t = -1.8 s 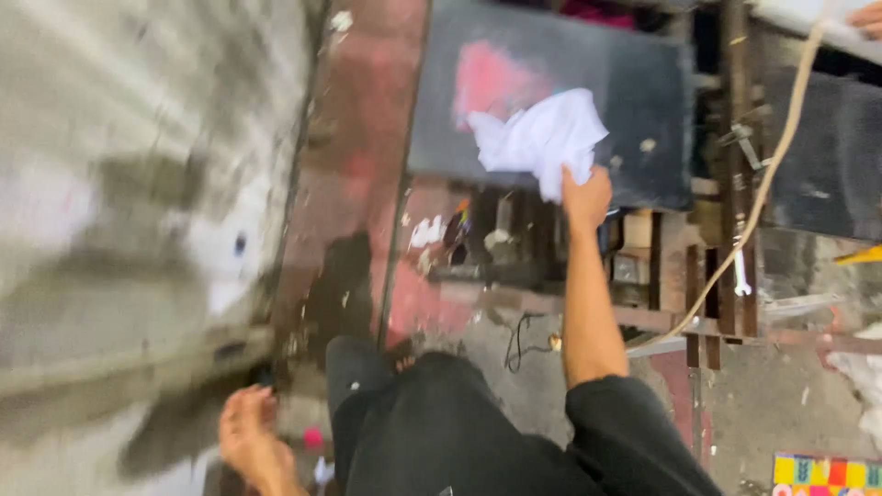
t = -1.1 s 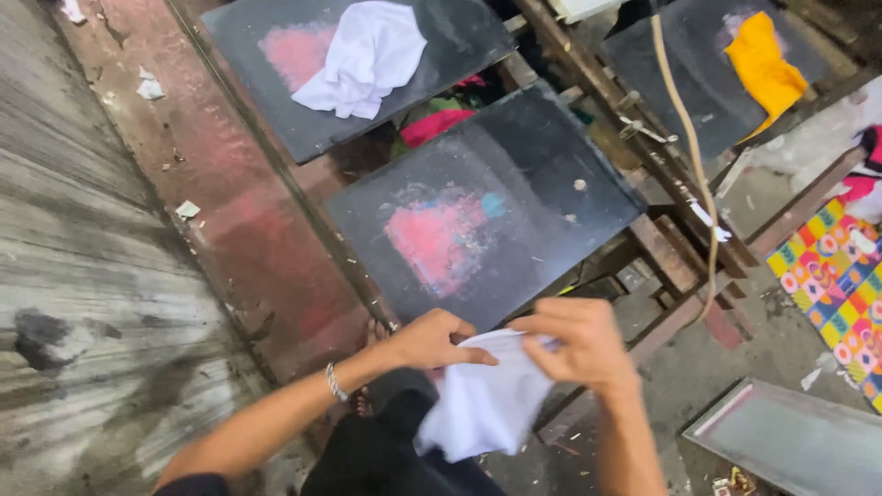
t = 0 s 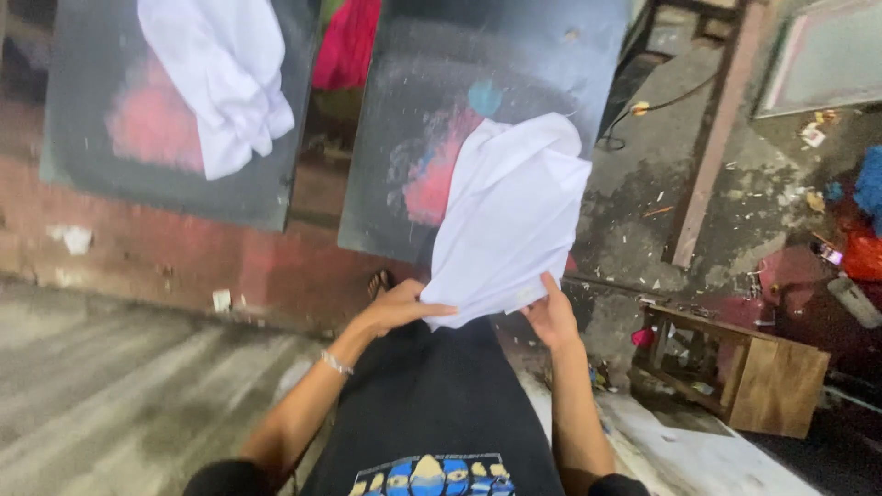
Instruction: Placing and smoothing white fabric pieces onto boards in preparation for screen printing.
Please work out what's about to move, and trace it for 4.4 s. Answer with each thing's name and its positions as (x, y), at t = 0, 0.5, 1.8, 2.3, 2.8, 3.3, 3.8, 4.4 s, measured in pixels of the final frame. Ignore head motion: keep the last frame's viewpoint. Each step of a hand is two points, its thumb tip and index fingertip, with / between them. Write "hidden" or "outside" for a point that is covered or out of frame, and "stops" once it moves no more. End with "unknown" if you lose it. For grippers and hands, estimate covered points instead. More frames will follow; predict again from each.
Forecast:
white fabric piece: (507, 218) (480, 332) (508, 25) (477, 149) (469, 180) (474, 173) (474, 133) (488, 107)
left hand: (456, 320)/(445, 320) (377, 393)/(378, 387) (401, 123)/(376, 93) (369, 223)/(360, 203) (363, 258)/(356, 242) (347, 264)/(342, 254) (402, 21)/(394, 0) outside
right hand: (544, 270)/(529, 269) (651, 382)/(659, 378) (591, 157)/(593, 156) (559, 266)/(559, 264) (552, 300)/(549, 300) (581, 290)/(571, 298) (609, 82)/(616, 82) (630, 55)/(624, 67)

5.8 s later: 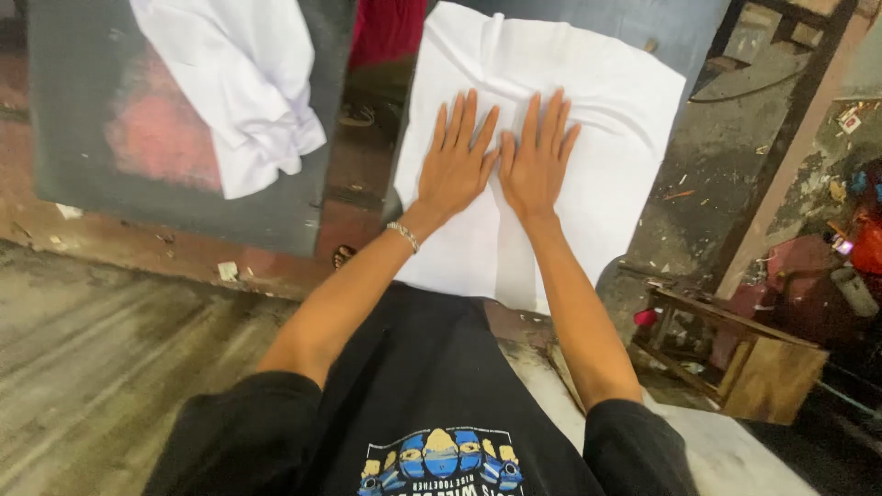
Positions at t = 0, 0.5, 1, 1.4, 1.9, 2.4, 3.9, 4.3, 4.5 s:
white fabric piece: (531, 158) (520, 177) (527, 161) (529, 151) (529, 173) stops
white fabric piece: (237, 83) (237, 83) (237, 83) (237, 83) (237, 83) (237, 83) (256, 63) (248, 137) (245, 167)
left hand: (498, 147)/(502, 111) (447, 106)/(450, 79) (442, 13)/(441, 26) (472, 24)/outside (565, 27)/outside (478, 222)/(480, 191) (99, 222)/(137, 213) (136, 145)/(154, 145) (108, 163)/(130, 162)
right hand: (512, 131)/(539, 96) (651, 118)/(665, 94) (695, 71)/(689, 80) (659, 66)/(666, 54) (569, 33)/outside (479, 215)/(512, 191) (185, 169)/(202, 163) (118, 275)/(113, 272) (131, 308)/(117, 306)

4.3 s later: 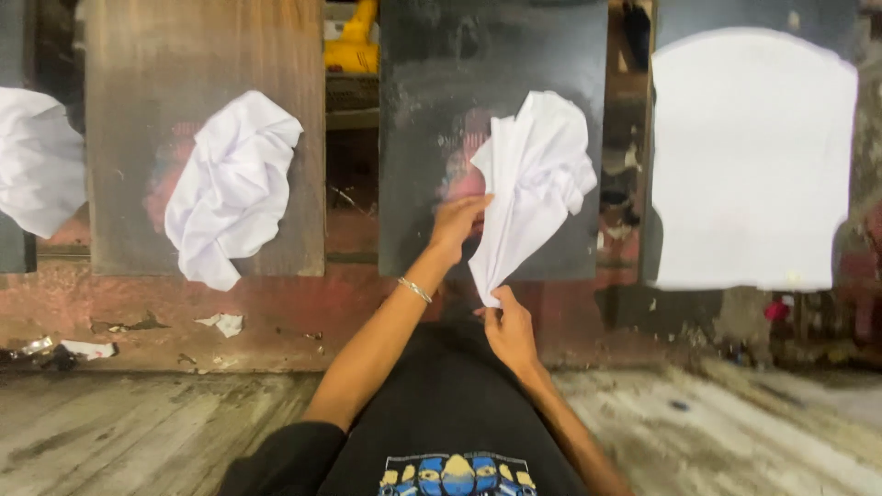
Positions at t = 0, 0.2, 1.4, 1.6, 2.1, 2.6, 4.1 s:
white fabric piece: (531, 179) (529, 206) (550, 77) outside (510, 56) (508, 143) (494, 142)
left hand: (491, 194)/(487, 195) (475, 211)/(475, 212) outside outside (425, 150)/(416, 132) (418, 252)/(404, 235) (402, 165)/(395, 173)
right hand: (486, 303)/(486, 300) (485, 335)/(480, 333) outside outside (590, 148)/(591, 144) (577, 255)/(582, 244) (535, 130)/(533, 125)

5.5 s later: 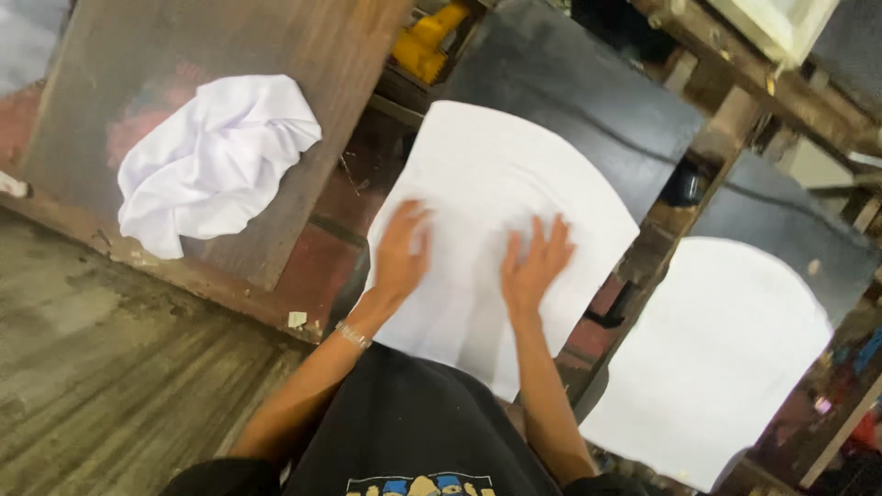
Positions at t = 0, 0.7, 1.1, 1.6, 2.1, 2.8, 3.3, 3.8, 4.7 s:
white fabric piece: (496, 241) (496, 261) stops
white fabric piece: (216, 161) (216, 161) (216, 161) (243, 151) (274, 171) outside outside outside outside
left hand: (420, 214)/(419, 203) (549, 195)/(556, 163) (411, 373)/(431, 345) (155, 220)/(122, 191) (208, 134)/(201, 94) unknown
right hand: (511, 227)/(534, 211) (568, 214)/(600, 199) (433, 357)/(471, 359) (201, 303)/(211, 313) (231, 140)/(238, 119) outside unknown

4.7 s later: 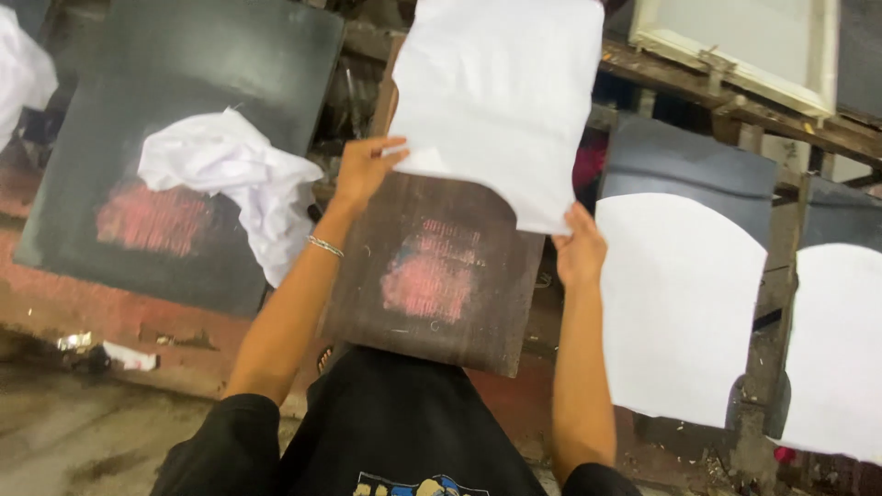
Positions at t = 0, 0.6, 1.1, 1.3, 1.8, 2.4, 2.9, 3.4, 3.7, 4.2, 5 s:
white fabric piece: (496, 103) (452, 215) (437, 281) (438, 287) (439, 251) (433, 234) (443, 249) stops
white fabric piece: (241, 172) (241, 172) (241, 172) (241, 172) (241, 172) (241, 172) (241, 172) (257, 177) (241, 193) (163, 266) (187, 82)
left hand: (408, 145)/(406, 142) (351, 290)/(344, 270) (336, 355)/(329, 331) (336, 361)/(328, 337) (331, 301)/(319, 290) (338, 246)/(332, 251) (313, 249)/(306, 245) (204, 213)/(200, 207) (144, 255)/(143, 232) outside/(48, 187) outside
right hand: (577, 207)/(579, 203) (515, 328)/(518, 330) (508, 391)/(510, 398) (504, 396)/(508, 404) (534, 354)/(539, 346) (472, 198)/(492, 174) (468, 154)/(496, 138) (219, 227)/(229, 229) (182, 236)/(196, 237) (145, 345)/(185, 332) outside

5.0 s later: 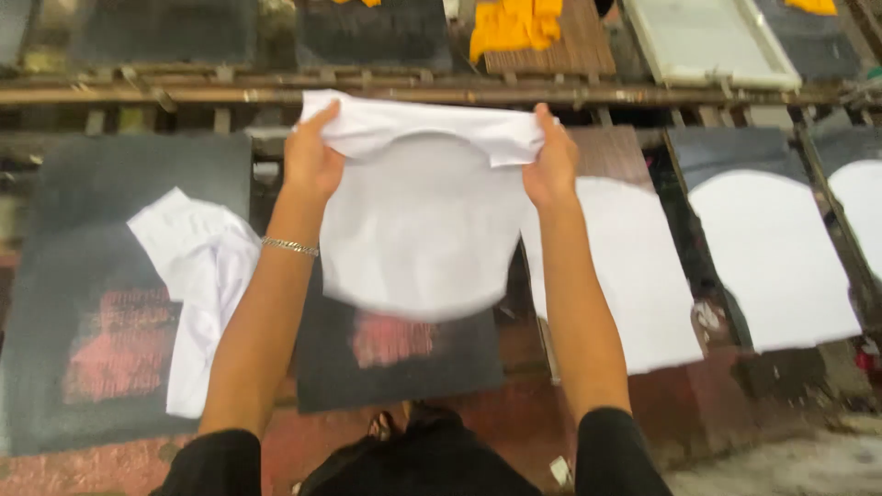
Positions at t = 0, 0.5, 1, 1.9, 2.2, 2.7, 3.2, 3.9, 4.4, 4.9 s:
white fabric piece: (420, 207) (409, 152) (398, 222) (409, 333) (399, 318) (398, 281) (393, 273) (415, 284) stops
white fabric piece: (204, 282) (204, 282) (204, 282) (204, 282) (204, 282) (204, 282) (204, 282) (198, 276) (71, 323) (59, 411)
left hand: (336, 125)/(327, 117) (343, 203)/(313, 180) (336, 327)/(321, 310) (329, 433)/(314, 417) (298, 399)/(288, 397) (308, 316)/(301, 321) (304, 318)/(292, 322) (217, 268)/(218, 269) (30, 385)/(64, 375) (1, 401)/(31, 395)
right hand: (536, 115)/(530, 115) (492, 196)/(494, 197) (488, 304)/(492, 305) (499, 399)/(503, 406) (511, 366)/(518, 374) (493, 309)/(496, 309) (490, 304)/(496, 300) (253, 295)/(256, 302) (133, 343)/(119, 348) outside

